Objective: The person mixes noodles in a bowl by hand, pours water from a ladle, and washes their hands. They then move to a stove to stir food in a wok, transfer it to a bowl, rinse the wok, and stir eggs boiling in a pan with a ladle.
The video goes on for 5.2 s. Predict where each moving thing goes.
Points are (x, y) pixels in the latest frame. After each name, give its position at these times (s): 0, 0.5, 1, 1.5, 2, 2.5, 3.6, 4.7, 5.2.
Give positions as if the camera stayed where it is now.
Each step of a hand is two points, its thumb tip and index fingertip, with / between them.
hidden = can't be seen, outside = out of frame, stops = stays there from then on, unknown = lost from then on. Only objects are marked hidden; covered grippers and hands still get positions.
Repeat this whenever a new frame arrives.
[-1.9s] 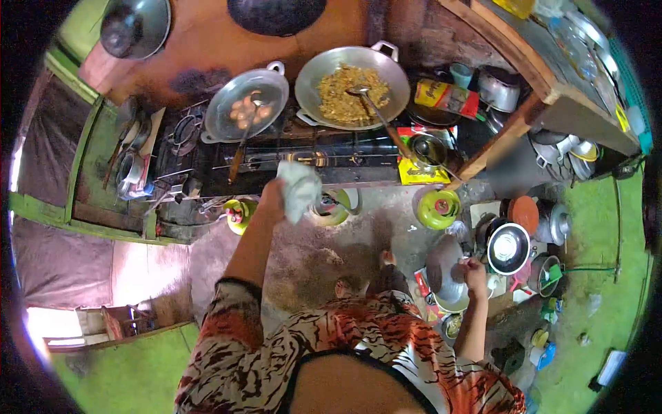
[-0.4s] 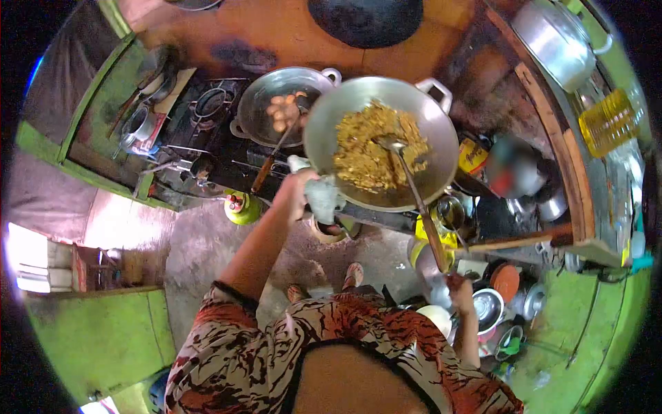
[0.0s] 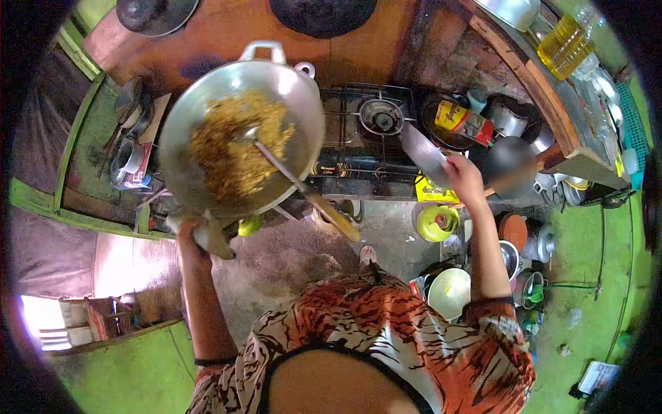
grey-white cloth: (210, 235) (202, 302) (228, 276) (281, 231) (353, 212) (370, 204) (371, 162) (367, 152) (368, 159)
large steel wok: (242, 140) (197, 203) (230, 181) (324, 160) (406, 156) (421, 152) (422, 118) (414, 112) (421, 118)
metal spatula with wooden handle: (295, 181) (295, 181) (295, 181) (402, 221) (456, 179) (472, 156) (389, 111) (390, 100) (395, 100)
shallow metal bowl: (425, 154) (382, 109) (371, 100) stops
left hand: (196, 219)/(199, 207) (185, 294)/(182, 279) (207, 262)/(213, 255) (273, 215)/(276, 206) (347, 191)/(352, 189) (364, 182)/(372, 184) (365, 144)/(376, 147) (363, 138)/(372, 144) (363, 144)/(374, 151)
right hand: (446, 165)/(450, 164) (382, 138)/(378, 132) (335, 197)/(336, 183) (462, 274)/(461, 252) (504, 216)/(500, 201) (516, 177)/(513, 169) (417, 131)/(419, 126) (408, 114)/(415, 112) (420, 118)/(423, 108)

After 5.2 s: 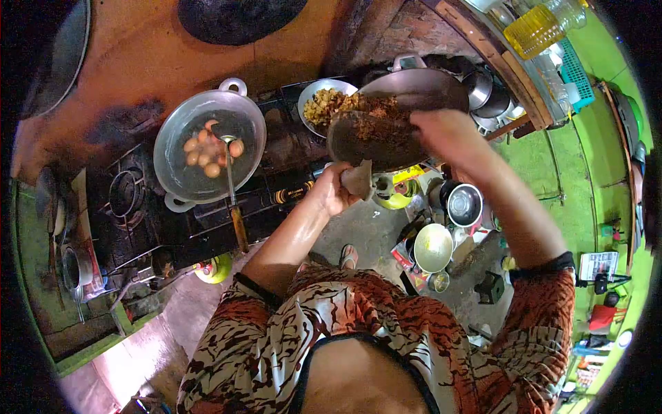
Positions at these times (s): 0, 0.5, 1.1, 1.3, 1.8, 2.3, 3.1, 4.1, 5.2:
grey-white cloth: (358, 180) (358, 193) (357, 196) (357, 195) (358, 194) (344, 182) (348, 171) (343, 167) (355, 179)
metal spatula with wooden handle: (396, 120) (429, 133) (468, 155) (473, 117) (474, 93) (426, 78) (388, 71) (425, 97) (414, 82)
left hand: (347, 165)/(361, 169) (347, 173)/(356, 172) (346, 172)/(353, 172) (347, 171)/(354, 169) (346, 169)/(354, 168) (334, 161)/(345, 161) (339, 153)/(353, 154) (338, 150)/(353, 150) (345, 161)/(360, 164)
right hand: (427, 136)/(424, 122) (483, 140)/(477, 129) (520, 156)/(518, 143) (513, 120)/(515, 116) (499, 72)/(508, 70) (457, 63)/(467, 58) (422, 62)/(425, 53) (453, 78)/(472, 76) (445, 67)/(453, 54)

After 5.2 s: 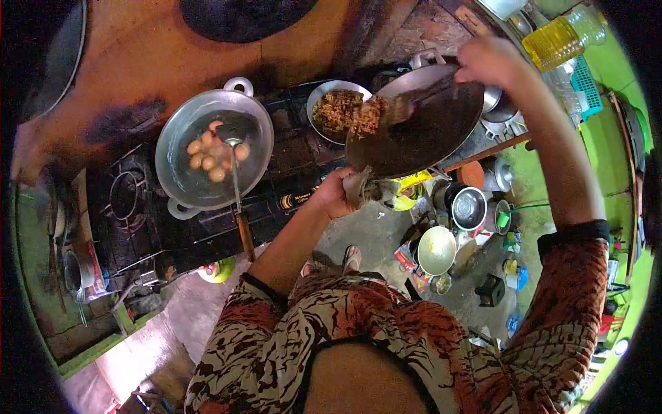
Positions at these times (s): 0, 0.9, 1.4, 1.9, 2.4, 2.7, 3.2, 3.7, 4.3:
grey-white cloth: (364, 188) (358, 189) (363, 195) (361, 211) (362, 216) (362, 217) (360, 214) (352, 211) (383, 200)
large steel wok: (415, 121) (417, 118) (421, 126) (417, 144) (424, 151) (417, 152) (406, 143) (402, 144) (424, 137)
metal spatula with wooden handle: (429, 90) (437, 102) (414, 112) (512, 123) (496, 193) (474, 198) (457, 175) (452, 156) (446, 137)
left hand: (355, 170)/(370, 173) (350, 169)/(366, 174) (350, 174)/(367, 182) (357, 189)/(366, 189) (363, 194)/(370, 191) (360, 193)/(366, 192) (356, 195)/(360, 191) (352, 188)/(360, 187) (378, 181)/(385, 180)
right hand: (462, 76)/(471, 63) (464, 81)/(469, 65) (449, 101)/(460, 90) (541, 114)/(554, 104) (527, 186)/(539, 181) (511, 195)/(523, 195) (512, 186)/(520, 184) (498, 174)/(498, 169) (485, 150)/(492, 149)

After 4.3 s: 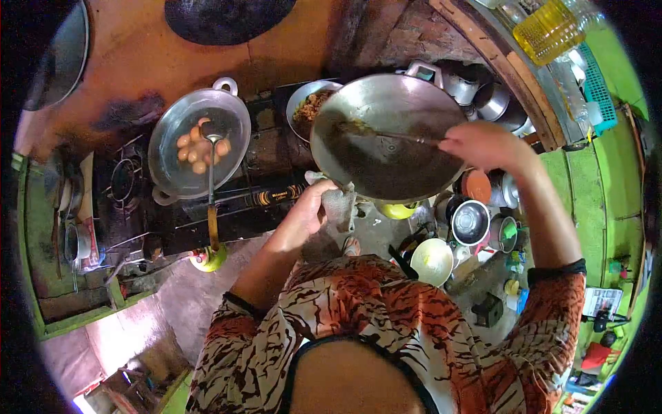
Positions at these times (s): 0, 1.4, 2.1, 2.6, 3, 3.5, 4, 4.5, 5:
grey-white cloth: (339, 204) (320, 201) (325, 209) (331, 217) (312, 215) (307, 210) (318, 223) (315, 220) (304, 236)
large steel wok: (390, 138) (386, 133) (393, 142) (398, 158) (373, 165) (362, 161) (377, 169) (373, 168) (366, 179)
metal spatula with wooden handle: (405, 137) (400, 118) (411, 122) (397, 106) (386, 111) (382, 118) (390, 109) (389, 118) (392, 124)
left hand: (334, 184)/(344, 183) (311, 178)/(328, 182) (316, 188)/(336, 189) (328, 195)/(340, 201) (311, 195)/(321, 199) (306, 188)/(311, 192) (318, 202)/(330, 205) (313, 200)/(323, 204) (303, 215)/(314, 217)
right hand: (452, 152)/(466, 153) (418, 116)/(432, 110) (433, 120)/(447, 110) (417, 118)/(427, 108) (408, 137)/(398, 127) (402, 149)/(393, 135) (410, 121)/(419, 129) (410, 138)/(417, 135) (405, 161)/(410, 148)

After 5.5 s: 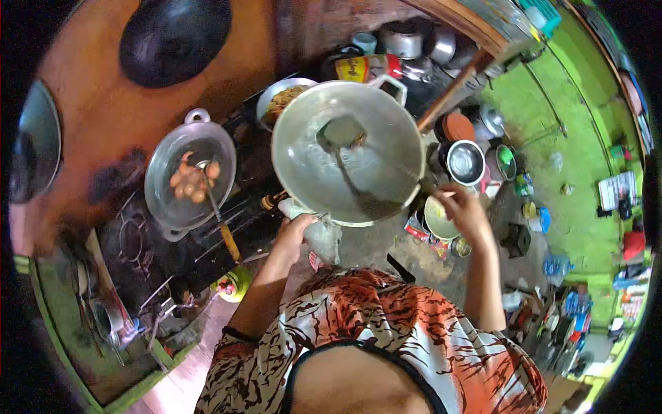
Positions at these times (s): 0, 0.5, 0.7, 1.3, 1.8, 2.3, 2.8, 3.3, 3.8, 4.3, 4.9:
grey-white cloth: (320, 234) (389, 269) (404, 269) (429, 241) (428, 233) (425, 230) (410, 218) (415, 251) (323, 317) (263, 339) (206, 316)
large steel wok: (348, 153) (425, 215) (437, 228) (455, 222) (455, 213) (451, 213) (444, 215) stops
metal spatula with wooden handle: (393, 164) (403, 241) (403, 241) (403, 241) (403, 241) hidden hidden hidden hidden hidden hidden
metal ladle with wooden handle: (216, 210) (216, 210) (216, 210) (216, 210) (216, 210) (216, 210) (216, 210) (216, 210) (216, 210) (216, 210) (239, 196)
left hand: (312, 216)/(317, 208) (386, 253)/(389, 255) (405, 256)/(405, 256) (433, 233)/(430, 234) (431, 225)/(429, 227) (429, 217)/(421, 225) (413, 221)/(405, 220) (411, 255)/(409, 249) (315, 313)/(320, 309) (256, 346)/(255, 336) (195, 326)/(197, 312)
right hand: (440, 193)/(440, 192) (471, 274)/(464, 271) (486, 297)/(486, 295) (439, 343)/(437, 342) (446, 320)/(443, 323) (449, 310)/(446, 310) (461, 309)/(458, 309) (474, 273)/(471, 277) (437, 283)/(439, 284) (225, 243)/(234, 213) (267, 207)/(258, 191)

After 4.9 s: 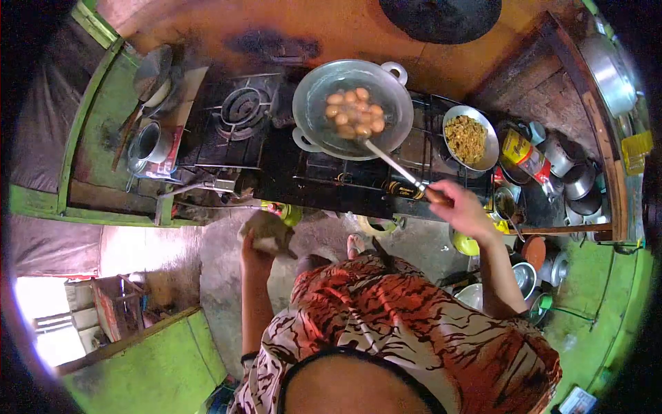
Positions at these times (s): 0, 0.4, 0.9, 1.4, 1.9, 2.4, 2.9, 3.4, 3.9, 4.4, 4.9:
grey-white cloth: (268, 232) (304, 151) (308, 148) (304, 149) (304, 150) (303, 150) (302, 155) (314, 225) (435, 314) (522, 355) (544, 374)
aluminium pan of eggs: (352, 110) (352, 110) (354, 109) (355, 111) (355, 112) (356, 113) (354, 118) (380, 174) (493, 270) (551, 325) (564, 345)
metal ladle with wooden handle: (401, 171) (349, 152) (414, 130) (389, 141) (396, 157) stops
left hand: (250, 232)/(261, 220) (292, 146)/(298, 140) (303, 132)/(306, 134) (303, 131)/(308, 134) (303, 130)/(309, 135) (306, 131)/(311, 134) (302, 137)/(309, 139) (316, 209)/(324, 208) (451, 307)/(452, 301) (534, 349)/(534, 346) (552, 369)/(552, 366)
right hand: (433, 207)/(434, 188) (365, 190)/(370, 182) (406, 156)/(410, 156) (388, 167)/(393, 157) (343, 193)/(357, 186) (346, 186)/(350, 191) (335, 339)/(331, 343) (312, 392)/(306, 396) outside outside outside

